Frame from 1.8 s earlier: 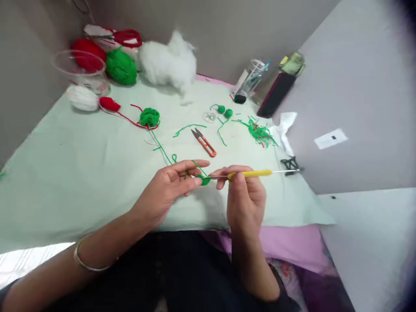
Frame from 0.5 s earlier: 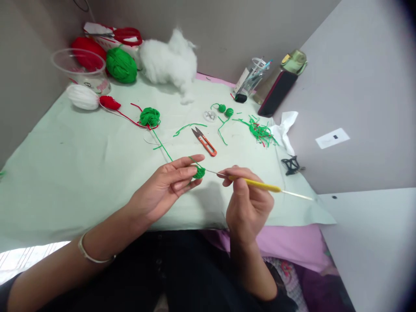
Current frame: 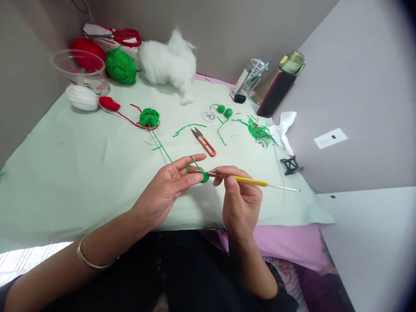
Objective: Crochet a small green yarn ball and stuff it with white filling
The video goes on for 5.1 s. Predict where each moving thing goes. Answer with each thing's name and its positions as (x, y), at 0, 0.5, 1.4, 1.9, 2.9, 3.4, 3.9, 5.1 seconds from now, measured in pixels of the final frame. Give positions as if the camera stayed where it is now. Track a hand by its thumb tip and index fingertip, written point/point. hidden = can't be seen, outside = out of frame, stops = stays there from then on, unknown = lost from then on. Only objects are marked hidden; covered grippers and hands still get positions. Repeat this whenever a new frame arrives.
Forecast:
yellow-handled crochet hook: (248, 181) (241, 200) (258, 186) (258, 191) (247, 178) (255, 183) (251, 194) (245, 180)
left hand: (205, 173)/(207, 155) (208, 176)/(209, 160) (205, 179)/(199, 148) (204, 172)/(205, 157) (210, 175)/(212, 163) (204, 178)/(208, 163) (203, 171)/(208, 162) (209, 177)/(212, 161)
right hand: (227, 175)/(216, 172) (218, 183)/(211, 177) (235, 182)/(221, 177) (235, 184)/(223, 177) (231, 175)/(222, 173) (232, 180)/(219, 178) (224, 183)/(213, 178) (226, 173)/(217, 171)

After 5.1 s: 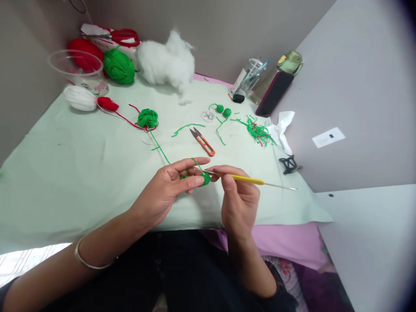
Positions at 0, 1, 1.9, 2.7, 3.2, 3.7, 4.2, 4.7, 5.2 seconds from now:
yellow-handled crochet hook: (243, 179) (254, 193) (242, 172) (248, 172) (253, 171) (255, 183) (241, 194) (246, 178) (237, 197)
small green crochet piece: (205, 179) (198, 176) (204, 188) (285, 180) (223, 183) (214, 178) (207, 173) (207, 179) (203, 179)
left hand: (208, 176)/(211, 160) (202, 172)/(208, 162) (208, 185)/(216, 165) unknown
right hand: (225, 173)/(215, 171) (229, 183)/(218, 177) (239, 170)/(229, 174) (291, 165)/(284, 164) (242, 168)/(231, 168) (230, 173)/(224, 167) (211, 179)/(208, 167) (226, 170)/(218, 167) (217, 181)/(209, 173)

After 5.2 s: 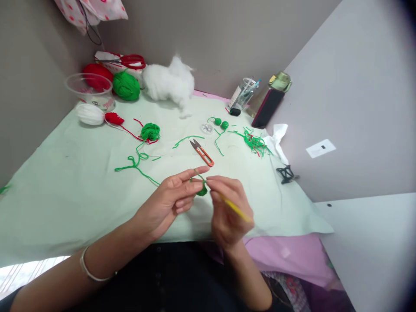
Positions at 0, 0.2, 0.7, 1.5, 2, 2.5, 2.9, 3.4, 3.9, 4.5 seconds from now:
yellow-handled crochet hook: (234, 207) (246, 187) (248, 184) (251, 210) (233, 218) (217, 222) (241, 191) (251, 194) (250, 191) (247, 191)
right hand: (216, 191)/(208, 184) (229, 183)/(219, 181) (234, 183)/(223, 182) (223, 197)/(214, 192) (212, 196)/(204, 189) (206, 196)/(201, 187) (222, 185)/(213, 182) (231, 190)/(220, 185) (231, 186)/(220, 183) (229, 185)/(221, 183)

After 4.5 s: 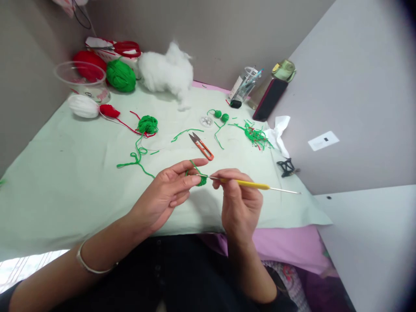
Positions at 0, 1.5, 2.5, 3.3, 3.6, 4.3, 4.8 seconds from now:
yellow-handled crochet hook: (248, 184) (253, 187) (244, 192) (248, 177) (236, 208) (231, 208) (247, 177)
right hand: (229, 178)/(221, 176) (233, 181)/(222, 179) (216, 183)/(209, 175) (234, 176)/(222, 175) (212, 192)/(202, 183) (215, 187)/(210, 179) (232, 176)/(223, 174)

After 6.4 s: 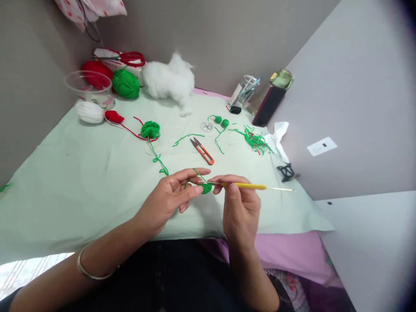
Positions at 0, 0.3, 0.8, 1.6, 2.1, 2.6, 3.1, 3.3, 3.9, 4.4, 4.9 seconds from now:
yellow-handled crochet hook: (246, 185) (249, 188) (250, 188) (245, 189) (248, 185) (239, 182) (241, 183) (243, 188) (250, 195) (222, 232) (243, 200)
left hand: (208, 186)/(211, 172) (203, 187)/(205, 172) (205, 182)/(209, 168) (208, 185)/(211, 169) (208, 187)/(211, 166) (207, 190)/(213, 169) (208, 189)/(210, 169) (209, 190)/(209, 170) (201, 187)/(204, 172) (206, 186)/(204, 164) (210, 185)/(208, 164)
right hand: (227, 182)/(217, 180) (230, 186)/(217, 183) (232, 185)/(220, 183) (225, 183)/(217, 180) (234, 182)/(223, 181) (230, 180)/(220, 181) (230, 182)/(221, 184) (225, 184)/(216, 182) (231, 191)/(216, 188) (207, 199)/(198, 193) (216, 189)/(208, 183)

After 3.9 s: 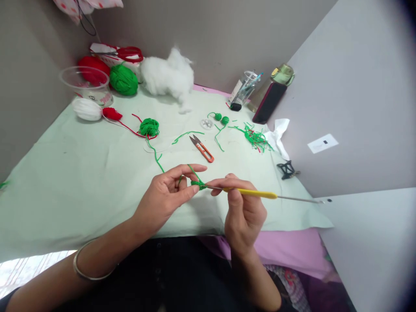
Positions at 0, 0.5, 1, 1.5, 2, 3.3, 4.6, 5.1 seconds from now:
yellow-handled crochet hook: (252, 192) (222, 230) (244, 197) (242, 189) (239, 206) (240, 184) (250, 188) (254, 189)
left hand: (201, 185)/(204, 169) (206, 184)/(204, 161) (211, 183)/(208, 161) (207, 182)/(210, 166) (202, 183)/(204, 166) (205, 186)/(209, 169) (203, 181)/(206, 165) (201, 177)/(207, 168)
right hand: (232, 189)/(216, 185) (208, 196)/(198, 191) (217, 187)/(208, 180) (222, 181)/(214, 178) (215, 190)/(203, 185) (222, 180)/(213, 179) (232, 184)/(219, 182) (231, 183)/(221, 178)

